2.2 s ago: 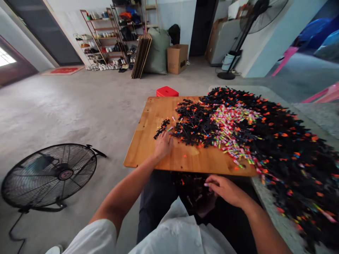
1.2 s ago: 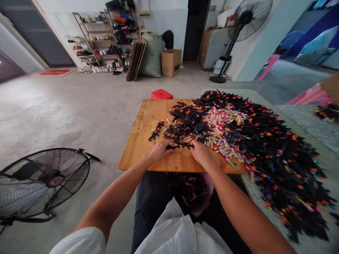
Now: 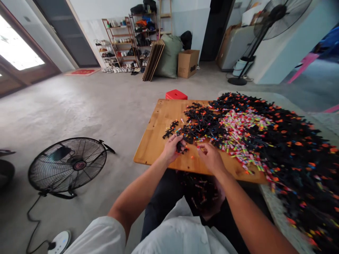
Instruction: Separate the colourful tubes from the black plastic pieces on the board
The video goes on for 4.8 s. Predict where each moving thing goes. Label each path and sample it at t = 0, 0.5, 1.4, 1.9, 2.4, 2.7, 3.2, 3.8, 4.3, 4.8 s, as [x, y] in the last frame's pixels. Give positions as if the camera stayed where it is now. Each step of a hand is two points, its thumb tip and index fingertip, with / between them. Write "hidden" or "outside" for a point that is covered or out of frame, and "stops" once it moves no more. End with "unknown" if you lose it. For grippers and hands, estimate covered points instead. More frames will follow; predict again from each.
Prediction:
black plastic toy gun: [180, 145] [191, 146] [193, 153] [196, 152] [198, 155] [198, 154] [198, 156] [198, 162] hidden hidden
colourful tube: [200, 147] [201, 145] [202, 153] [206, 153] [207, 155] [207, 155] [207, 156] [207, 162] hidden hidden
left hand: [184, 136]/[180, 139] [198, 149]/[197, 150] [201, 159]/[199, 162] [201, 156]/[200, 161] [203, 159]/[199, 164] [203, 159]/[202, 162] [203, 159]/[195, 166] [206, 167]/[202, 173] [186, 152]/[183, 149] [180, 140]/[177, 143]
right hand: [198, 149]/[198, 148] [201, 146]/[197, 145] [198, 149]/[200, 155] [207, 149]/[206, 155] [207, 150]/[207, 156] [206, 151]/[207, 156] [205, 152]/[207, 158] [206, 155]/[206, 161] [212, 163]/[214, 169] [208, 141]/[210, 143]

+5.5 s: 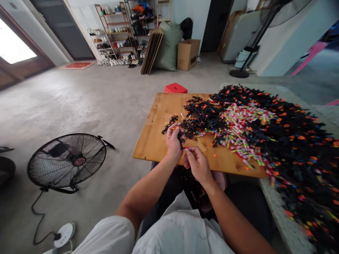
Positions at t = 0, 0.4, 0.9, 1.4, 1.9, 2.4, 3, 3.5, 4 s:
black plastic toy gun: [180, 136] [181, 136] [182, 136] [195, 159] hidden hidden hidden hidden hidden
colourful tube: [187, 150] [189, 151] [189, 153] [199, 169] hidden hidden hidden hidden hidden
black plastic toy gun: hidden hidden hidden hidden [219, 136] [203, 137] [208, 146] [211, 148] [212, 150]
colourful tube: hidden hidden hidden hidden hidden hidden [219, 146] [223, 150] [222, 154]
left hand: [179, 126]/[177, 125] [179, 126]/[177, 125] [179, 127]/[177, 126] [189, 140]/[189, 140] [225, 141]/[219, 137] [207, 143]/[207, 138] [215, 149]/[216, 149] [217, 151]/[217, 153] [220, 154]/[216, 158]
right hand: [187, 150]/[186, 151] [188, 152]/[188, 153] [188, 153]/[188, 156] [198, 168]/[198, 173] [231, 148]/[228, 148] unknown

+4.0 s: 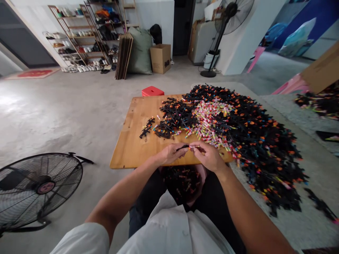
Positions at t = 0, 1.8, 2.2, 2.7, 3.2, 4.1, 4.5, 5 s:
black plastic toy gun: hidden hidden [169, 141] [171, 143] [173, 147] [175, 149] [179, 148] [179, 150]
colourful tube: hidden [180, 141] [175, 141] [177, 142] [178, 146] [181, 151] [186, 147] [185, 149]
right hand: [194, 149]/[190, 146] [180, 143]/[181, 143] [177, 143]/[176, 143] [180, 143]/[177, 143] [182, 148]/[176, 146] [185, 152]/[180, 151] [189, 146]/[186, 146] [188, 149]/[184, 148]

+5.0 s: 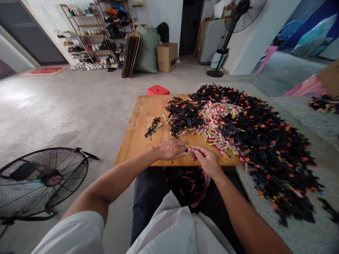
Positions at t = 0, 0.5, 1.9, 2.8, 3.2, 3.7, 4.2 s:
black plastic toy gun: hidden hidden [161, 140] [173, 140] [174, 140] [174, 140] hidden
colourful tube: hidden hidden [197, 133] [180, 148] [181, 148] [179, 151] hidden
left hand: [187, 154]/[185, 153] [187, 155]/[185, 153] [164, 132]/[164, 138] [172, 127]/[175, 136] [173, 127]/[176, 135] [173, 129]/[175, 140] [171, 132]/[172, 125]
right hand: [194, 150]/[190, 149] [194, 152]/[189, 151] [194, 133]/[195, 136] [180, 150]/[177, 152] [183, 149]/[179, 151] [178, 153]/[178, 161] [199, 174]/[202, 179]

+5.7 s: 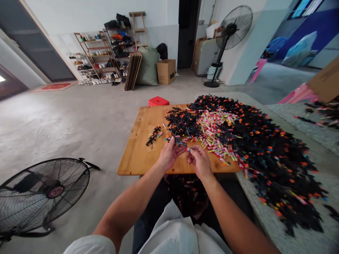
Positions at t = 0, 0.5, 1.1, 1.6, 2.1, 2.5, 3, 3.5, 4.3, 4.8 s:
black plastic toy gun: [152, 138] [152, 138] [152, 138] [155, 135] [153, 137] [158, 144] [168, 148] [167, 144] [171, 143] [171, 143]
colourful tube: hidden hidden hidden hidden hidden hidden [189, 142] [177, 157] [180, 159] [180, 160]
left hand: [174, 137]/[179, 138] [175, 136]/[180, 140] [177, 139]/[180, 146] [163, 141]/[163, 138] [157, 140]/[156, 139] [163, 146]/[161, 145] [173, 146]/[172, 148] [164, 135]/[165, 138] [168, 135]/[168, 138] [167, 135]/[167, 139]
right hand: [190, 149]/[191, 150] [192, 150]/[191, 149] [193, 150]/[191, 151] [201, 168]/[200, 170] [193, 144]/[192, 145] [191, 140]/[190, 139] [191, 144]/[192, 142] [179, 160]/[178, 158] [182, 163]/[180, 158] [182, 167]/[179, 160]

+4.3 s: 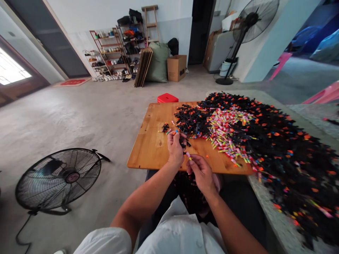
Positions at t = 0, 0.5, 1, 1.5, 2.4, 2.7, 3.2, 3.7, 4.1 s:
black plastic toy gun: [181, 140] [181, 140] [185, 143] [185, 146] [189, 150] [194, 157] [194, 169] [191, 165] [193, 167]
colourful tube: [189, 157] [189, 158] [192, 160] [191, 164] [204, 164] [205, 168] [200, 173] [203, 167] [205, 168]
left hand: [179, 132]/[178, 135] [178, 132]/[177, 136] [183, 134]/[182, 137] [182, 137]/[181, 140] [182, 140]/[184, 140] [190, 161]/[190, 149] [194, 172]/[195, 172] [195, 169]/[199, 167] [198, 171]/[203, 171]
right hand: [191, 160]/[189, 156] [191, 165]/[188, 158] [192, 161]/[193, 162] [194, 166]/[191, 163] [197, 161]/[197, 162] [200, 166]/[198, 165] [197, 172]/[195, 173] [202, 170]/[201, 167] [200, 172]/[199, 166]

